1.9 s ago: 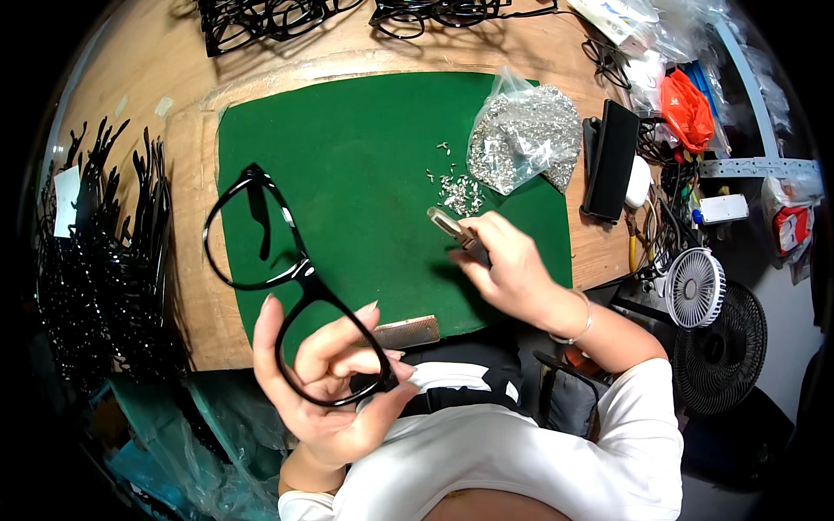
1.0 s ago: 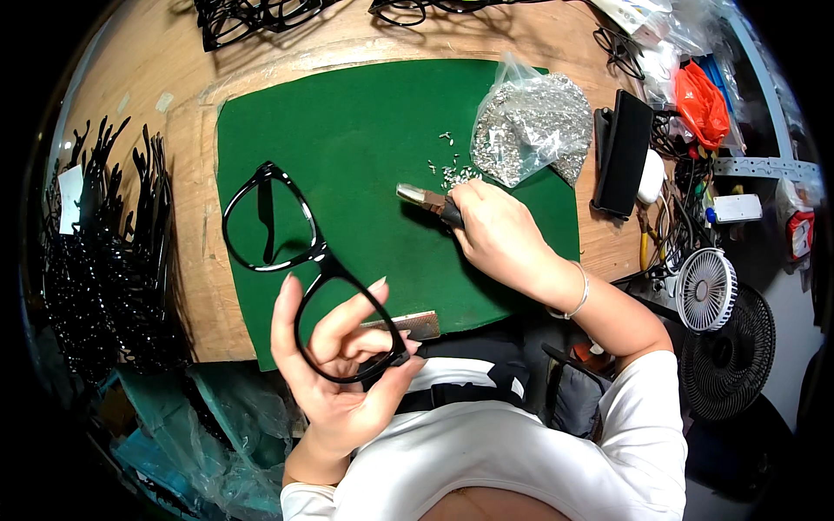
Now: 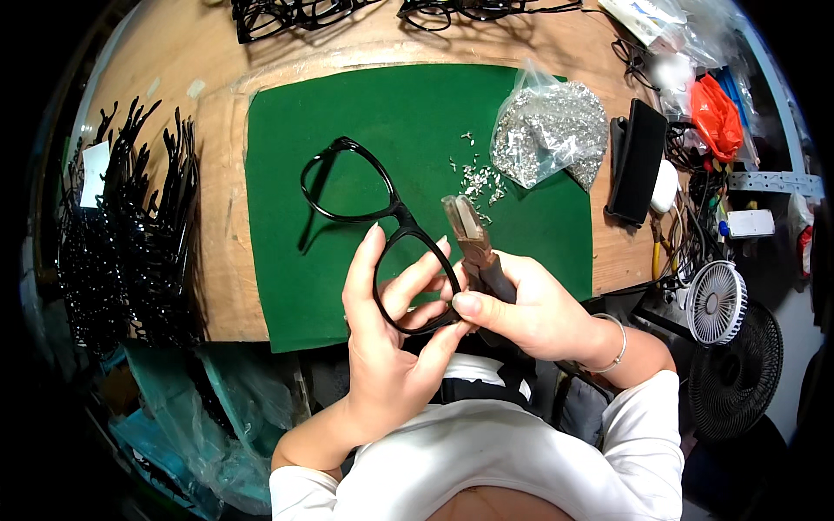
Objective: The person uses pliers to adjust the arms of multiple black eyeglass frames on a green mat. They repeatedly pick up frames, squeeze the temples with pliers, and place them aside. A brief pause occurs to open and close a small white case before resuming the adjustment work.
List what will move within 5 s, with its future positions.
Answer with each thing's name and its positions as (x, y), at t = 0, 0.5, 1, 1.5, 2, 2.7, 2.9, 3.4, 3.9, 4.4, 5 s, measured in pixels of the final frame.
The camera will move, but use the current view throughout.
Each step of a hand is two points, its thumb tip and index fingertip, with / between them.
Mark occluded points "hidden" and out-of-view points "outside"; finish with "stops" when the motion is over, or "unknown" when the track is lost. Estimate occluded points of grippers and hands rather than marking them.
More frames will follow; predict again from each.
metal pliers with dark handles: (480, 253) (488, 254) (498, 274) (474, 351) (476, 314) (465, 217) (455, 216) (490, 252) (501, 269) (485, 327) (490, 250)
black eyeglass frame: (403, 215) (406, 214) (386, 225) (408, 237) (404, 226) (425, 336) (435, 353) (459, 332) (443, 383) stops
left hand: (461, 322)/(372, 228) (465, 327)/(372, 229) (448, 352)/(343, 238) (438, 363)/(359, 240) (433, 345)/(364, 238) (411, 360)/(400, 324) (432, 347)/(427, 335) (463, 345)/(435, 290) (439, 385)/(434, 310) (436, 386)/(440, 330) (438, 381)/(435, 310)
right hand: (453, 296)/(450, 295) (457, 304)/(457, 298) (471, 315)/(468, 311) (472, 385)/(481, 364) (479, 354)/(480, 341) (482, 236)/(483, 219) (480, 234)/(477, 217) (447, 287)/(453, 285) (476, 312)/(483, 314) (483, 358)/(504, 340) (486, 289)/(493, 277)

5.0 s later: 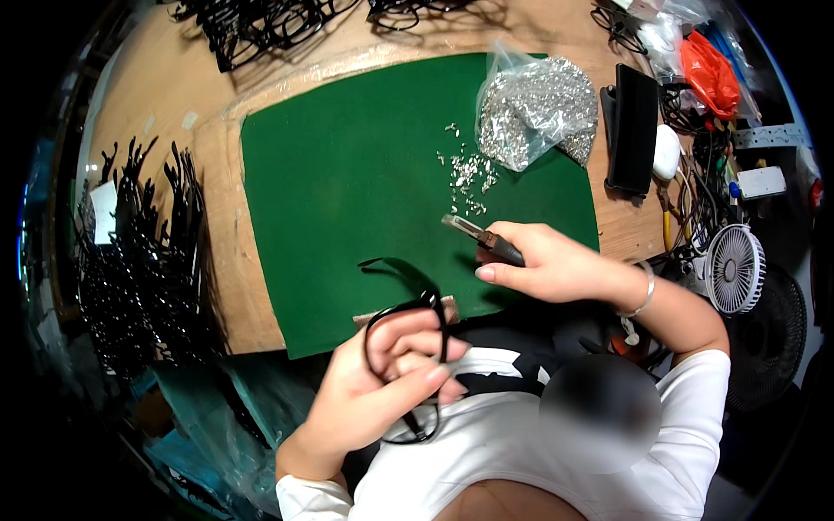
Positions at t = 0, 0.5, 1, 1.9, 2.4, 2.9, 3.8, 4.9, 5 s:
metal pliers with dark handles: (486, 240) (478, 235) (463, 238) (474, 241) (476, 242) (518, 230) (474, 254) (528, 235) (536, 273)
black eyeglass frame: (439, 375) (316, 251) stops
black eyeglass frame: hidden hidden hidden hidden hidden hidden (284, 106) (400, 244) (416, 234)
left hand: (434, 375)/(427, 305) (262, 264)/(226, 219) unknown
right hand: (484, 278)/(493, 266) (477, 264)/(479, 243) (466, 266)/(476, 248) (472, 270)/(478, 243) (473, 271)/(482, 246) (492, 263)/(490, 243) (493, 271)/(481, 244) (495, 271)/(503, 263) (493, 305)/(501, 298)

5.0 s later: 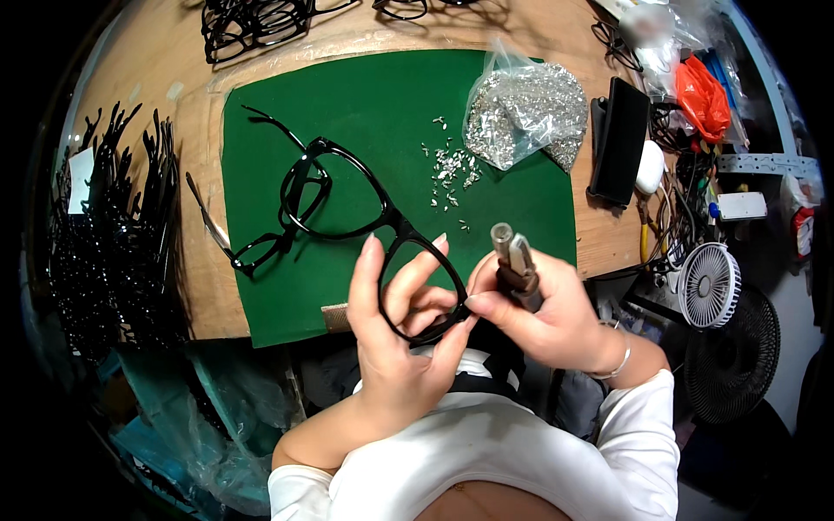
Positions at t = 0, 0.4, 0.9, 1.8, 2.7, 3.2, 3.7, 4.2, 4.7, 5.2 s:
metal pliers with dark handles: (517, 271) (500, 243) (518, 278) (478, 319) (461, 217) (478, 225) (474, 226) (487, 313) (465, 317) (463, 276)
black eyeglass frame: (397, 221) (421, 213) (399, 218) (396, 224) (416, 373) (430, 357) (450, 330) (428, 378) (432, 383) (432, 372)
left hand: (465, 322)/(373, 238) (473, 315)/(400, 228) (452, 352)/(362, 230) (437, 340)/(366, 228) (388, 371)/(399, 370) (430, 350)/(412, 289) (444, 349)/(428, 284) (417, 382)/(424, 315) (425, 381)/(430, 323) (422, 374)/(424, 304)
right hand: (471, 301)/(479, 294) (469, 297)/(472, 300) (481, 336)/(479, 322) (480, 355)/(492, 346) (486, 238)/(482, 220) (476, 251)/(482, 238) (437, 276)/(443, 277) (474, 343)/(482, 333) (461, 343)/(489, 323) (462, 305)/(472, 286)

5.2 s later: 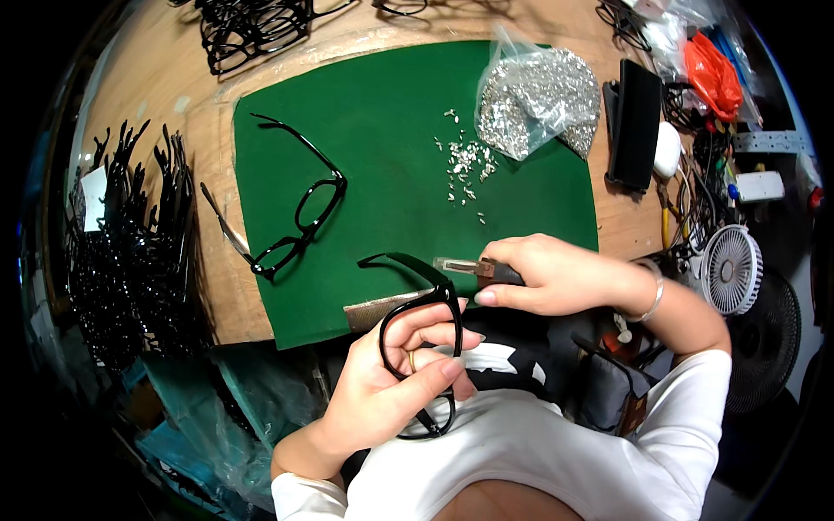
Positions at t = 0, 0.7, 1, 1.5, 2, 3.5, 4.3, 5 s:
metal pliers with dark handles: (483, 270) (479, 247) (484, 258) (514, 231) (473, 208) (546, 220) (544, 281) (505, 311)
black eyeglass frame: (455, 369) (287, 247) (288, 268) stops
black eyeglass frame: hidden hidden (212, 55) (227, 98) (393, 252) (469, 173) (441, 190) (439, 200)
left hand: (444, 371)/(445, 301) (311, 226)/(295, 208) (228, 60)/(210, 56) (219, 44)/(233, 67) (430, 374)/(324, 249) (522, 298)/(433, 182) (481, 335)/(397, 201) (472, 326)/(401, 204)
right hand: (484, 300)/(493, 280) (464, 274)/(470, 259) (473, 283)/(479, 264) (503, 257)/(506, 240) (498, 226)/(500, 213) (518, 278)/(519, 287) (519, 335)/(512, 316) (509, 343)/(526, 326)

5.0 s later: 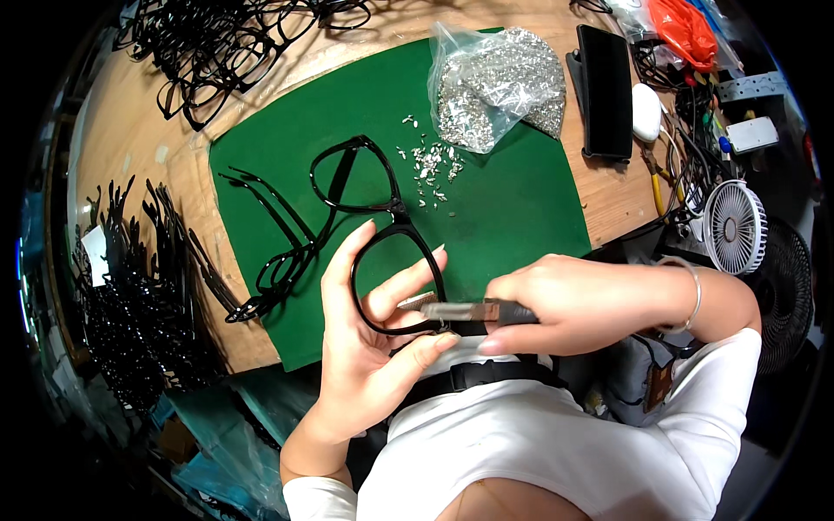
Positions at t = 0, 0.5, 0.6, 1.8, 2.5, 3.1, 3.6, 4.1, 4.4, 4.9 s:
metal pliers with dark handles: (485, 311) (464, 206) (449, 205) (468, 221) (487, 313) (487, 297) (474, 256) (453, 237) (477, 244) (433, 193)
black eyeglass frame: (399, 214) (410, 283) (407, 295) (455, 325) (439, 379) (447, 379) (340, 294) (270, 305) stops
black eyeglass frame: hidden hidden hidden hidden hidden hidden hidden hidden (261, 53) (256, 181)
left hand: (447, 333)/(361, 225) (439, 370)/(378, 290) (440, 376)/(381, 291) (468, 341)/(435, 281) (434, 383)/(436, 320) (444, 378)/(440, 312) (360, 285)/(351, 251) (283, 217)/(255, 186) (265, 60)/(254, 56) (243, 356)/(229, 224)
right hand: (489, 345)/(512, 322) (484, 232)/(486, 216) (477, 220)/(474, 203) (438, 273)/(449, 281) (481, 352)/(498, 333) (491, 336)/(504, 311) (465, 289)/(475, 269) (447, 271)/(456, 253) (471, 269)/(475, 247) (456, 212)/(458, 196)

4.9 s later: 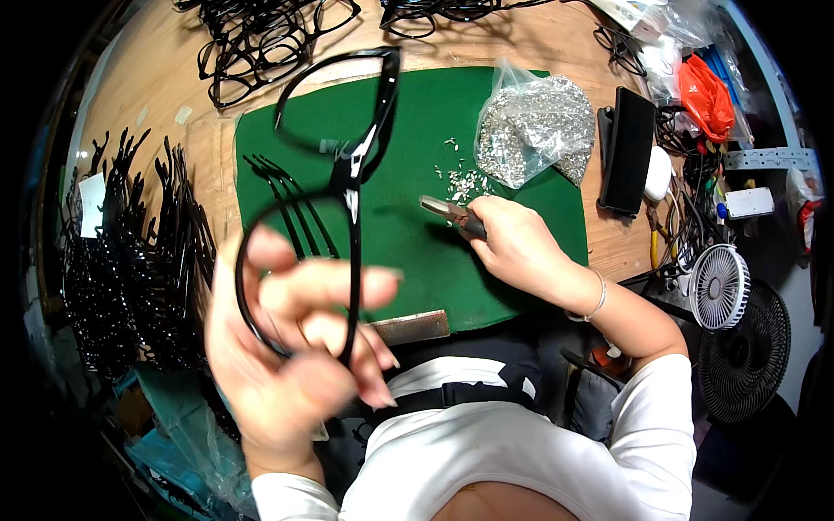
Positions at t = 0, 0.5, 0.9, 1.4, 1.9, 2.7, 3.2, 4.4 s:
metal pliers with dark handles: (457, 215) (498, 227) (554, 264) (541, 277) (492, 344) (485, 257) (465, 220) (501, 265)
black eyeglass frame: (348, 169) (405, 230) (439, 216) (435, 213) (435, 239) (417, 348) (444, 372) (459, 389)
left hand: (316, 355)/(287, 206) (471, 361)/(351, 243) (502, 307)/(427, 237) (483, 344)/(396, 225) (465, 361)/(395, 243) (445, 422)/(384, 332) (437, 363)/(440, 355) (453, 390)/(445, 315)
right hand: (476, 237)/(480, 223) (478, 253)/(490, 241) (507, 292)/(509, 282) (510, 332)/(505, 327) (488, 373)/(516, 350) (497, 275)/(497, 244) (485, 236)/(489, 224) (472, 324)/(475, 316)

